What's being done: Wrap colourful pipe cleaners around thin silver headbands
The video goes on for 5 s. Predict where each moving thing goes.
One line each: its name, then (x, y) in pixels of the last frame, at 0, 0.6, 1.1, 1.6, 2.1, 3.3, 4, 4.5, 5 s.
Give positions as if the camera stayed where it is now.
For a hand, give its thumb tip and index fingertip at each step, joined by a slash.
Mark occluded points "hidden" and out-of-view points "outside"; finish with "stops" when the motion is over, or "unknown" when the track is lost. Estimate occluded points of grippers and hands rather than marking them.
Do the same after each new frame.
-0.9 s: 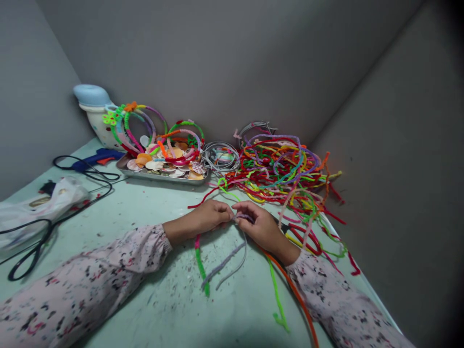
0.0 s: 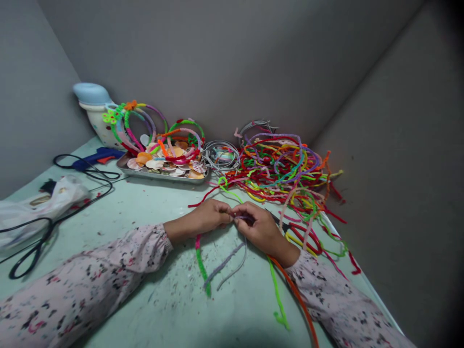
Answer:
silver headband partly wrapped in green and pink: (226, 216) (227, 211) (226, 198) (229, 200) (231, 203) (231, 206) stops
lavender pipe cleaner: (232, 253) (255, 230) (268, 217) (263, 220) (253, 205) (252, 201) (253, 206) (254, 210) (256, 208)
orange pipe cleaner: (292, 284) (288, 276) (294, 266) (290, 278) stops
lime green pipe cleaner: (276, 289) (276, 286) (284, 267) (286, 273) (286, 275) (286, 277) (287, 278) stops
left hand: (233, 220)/(230, 224) (233, 213)/(235, 214) (228, 200)/(228, 198) (231, 203)/(231, 202) (234, 207)/(234, 204) (232, 209)/(233, 206) (231, 211)/(234, 210) (235, 203)/(231, 212) (235, 206)/(230, 215)
right hand: (240, 220)/(231, 213) (262, 198)/(253, 190) (272, 192)/(261, 184) (249, 203)/(238, 201) (242, 209)/(237, 203) (241, 209)/(238, 208) (242, 211)/(233, 205) (242, 213)/(234, 209) (242, 213)/(237, 206)

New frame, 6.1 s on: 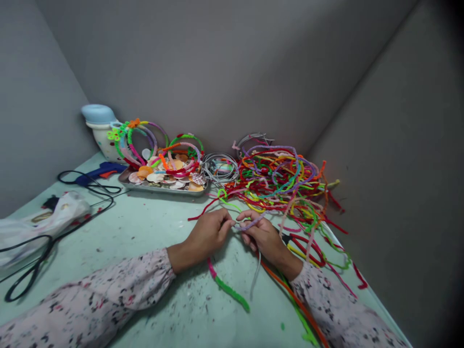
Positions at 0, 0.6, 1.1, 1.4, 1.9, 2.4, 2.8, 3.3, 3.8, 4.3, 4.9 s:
lavender pipe cleaner: (257, 220) (259, 221) (272, 235) (273, 241) (266, 268) (265, 270) (252, 275) (250, 270) (249, 270) (244, 260) (247, 260)
lime green pipe cleaner: (292, 302) (294, 306) (294, 307) (293, 305) (296, 311) (295, 307) (294, 306) (294, 307) stops
left hand: (233, 222)/(231, 228) (231, 219)/(231, 225) (230, 217)/(230, 223) (230, 220)/(230, 221) (229, 222)/(229, 226) (229, 218)/(232, 218) (229, 218)/(232, 222) (230, 219)/(231, 223) (230, 220)/(231, 223) (232, 222)/(233, 225) (236, 229)/(235, 233)
right hand: (242, 227)/(238, 221) (240, 221)/(238, 218) (234, 232)/(235, 214) (233, 230)/(233, 217) (237, 227)/(233, 219) (241, 223)/(234, 213) (241, 221)/(235, 209) (241, 222)/(237, 208) (240, 222)/(233, 210) (243, 218)/(235, 212) (241, 220)/(241, 217)

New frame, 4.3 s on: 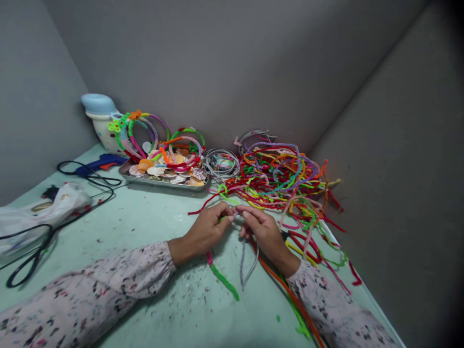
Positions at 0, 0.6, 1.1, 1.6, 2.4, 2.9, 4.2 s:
silver headband partly wrapped in green and pink: (232, 217) (234, 223) (233, 221) (233, 219) (232, 217) (231, 217) (229, 207)
lavender pipe cleaner: (243, 254) (246, 255) (246, 254) (246, 254) (245, 254) (245, 254) (236, 194)
orange pipe cleaner: (290, 293) (291, 294) (289, 292) (290, 292) (289, 292) (289, 294) (269, 285)
lime green pipe cleaner: (291, 303) (292, 304) (289, 302) (290, 302) (290, 302) (290, 302) (281, 287)
left hand: (232, 217)/(233, 220) (236, 224)/(235, 228) (235, 222)/(234, 225) (235, 221)/(239, 226) (234, 220)/(238, 218) (233, 219)/(238, 220) (231, 208)/(231, 208)
right hand: (243, 213)/(235, 208) (241, 216)/(241, 213) (240, 215)/(242, 212) (242, 216)/(243, 211) (241, 219)/(240, 211) (240, 220)/(238, 211) (251, 217)/(246, 212)

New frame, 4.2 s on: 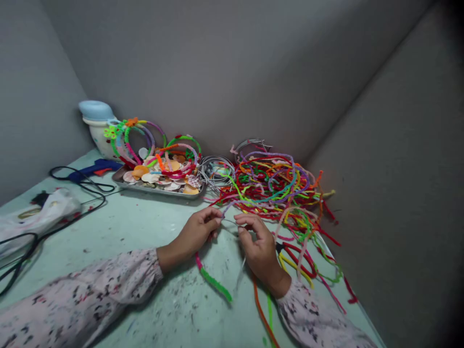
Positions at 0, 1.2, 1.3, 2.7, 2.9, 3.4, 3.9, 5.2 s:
lavender pipe cleaner: (229, 205) (228, 211) (229, 210) (243, 219) (244, 219) (246, 214) (246, 219) (249, 214)
orange pipe cleaner: (257, 304) (242, 279) (244, 280) (249, 287) (250, 288) (256, 292) (256, 297) (256, 297)
lime green pipe cleaner: (270, 307) (259, 292) (261, 295) (265, 293) (266, 292) (267, 294) (267, 298) (266, 298)
left hand: (223, 220)/(223, 219) (216, 220)/(219, 218) (216, 220)/(221, 219) (219, 221)/(222, 220) (219, 222)/(221, 221) (223, 213)/(220, 223) (226, 216)/(217, 225) (224, 222)/(219, 230)
right hand: (243, 229)/(238, 224) (232, 223)/(232, 223) (234, 223)/(234, 221) stops

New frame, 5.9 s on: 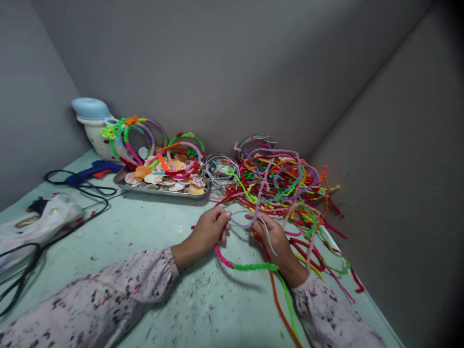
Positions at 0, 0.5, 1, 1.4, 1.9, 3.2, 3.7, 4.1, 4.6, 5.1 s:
silver headband partly wrapped in green and pink: (234, 214) (232, 213) (226, 209) (239, 222) (240, 225) (226, 210) (225, 210) (226, 210) (236, 221) (238, 219)
lavender pipe cleaner: (259, 201) (268, 216) (261, 266) (277, 233) (274, 245) (269, 221) (272, 227) (256, 258) (257, 268) (272, 266)
orange pipe cleaner: (275, 294) (276, 298) (277, 299) (278, 298) (280, 299) (306, 289) (318, 240) stops
lime green pipe cleaner: (287, 295) (289, 299) (289, 300) (289, 300) (289, 303) (304, 286) (308, 248) (304, 244) stops
left hand: (232, 212)/(228, 222) (232, 210)/(229, 223) (228, 206)/(228, 221) (238, 220)/(234, 229) (239, 226)/(236, 232) (230, 211)/(228, 219) (229, 210)/(226, 217) (230, 211)/(228, 219) (239, 221)/(235, 229) (239, 218)/(235, 226)
right hand: (253, 220)/(247, 218) (246, 238)/(236, 238) (245, 239)/(235, 246) (245, 227)/(245, 220) (245, 226)/(245, 226) (262, 212)/(260, 215) (292, 169)/(289, 164) (254, 208)/(248, 205) (243, 217)/(241, 219) (246, 218)/(243, 220)

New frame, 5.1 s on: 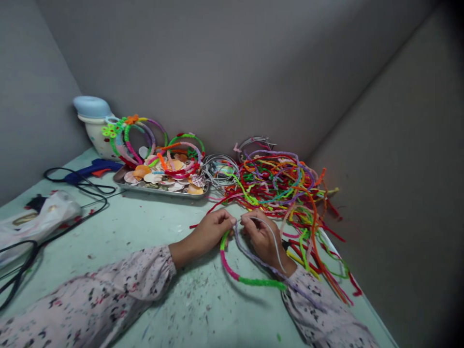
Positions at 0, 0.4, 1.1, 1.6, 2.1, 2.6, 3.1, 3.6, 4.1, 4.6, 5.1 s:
silver headband partly wrapped in green and pink: (236, 219) (236, 223) (237, 225) (238, 222) (236, 221) (234, 224) (233, 227) (233, 229) (233, 231) (234, 224) (236, 222)
lavender pipe cleaner: (270, 268) (270, 270) (269, 271) (270, 269) (265, 266) (266, 265) (266, 268) (266, 269) (262, 273) (242, 223) (241, 219)
left hand: (238, 219)/(233, 227) (238, 223)/(234, 229) (236, 227)/(231, 233) (235, 225)/(233, 229) (233, 223)/(232, 228) (234, 223)/(232, 227) (235, 227)/(233, 229) (234, 230)/(233, 231) (235, 231)/(233, 232) (236, 224)/(233, 225) (240, 223)/(240, 224)
right hand: (245, 219)/(242, 221) (243, 221)/(241, 223) (243, 221)/(241, 226) (246, 219)/(244, 220) (238, 224)/(235, 224) (240, 225)/(236, 224) (240, 228)/(237, 227) (241, 230)/(236, 226) (244, 230)/(237, 229) (245, 226)/(244, 221) (248, 225)/(246, 221)

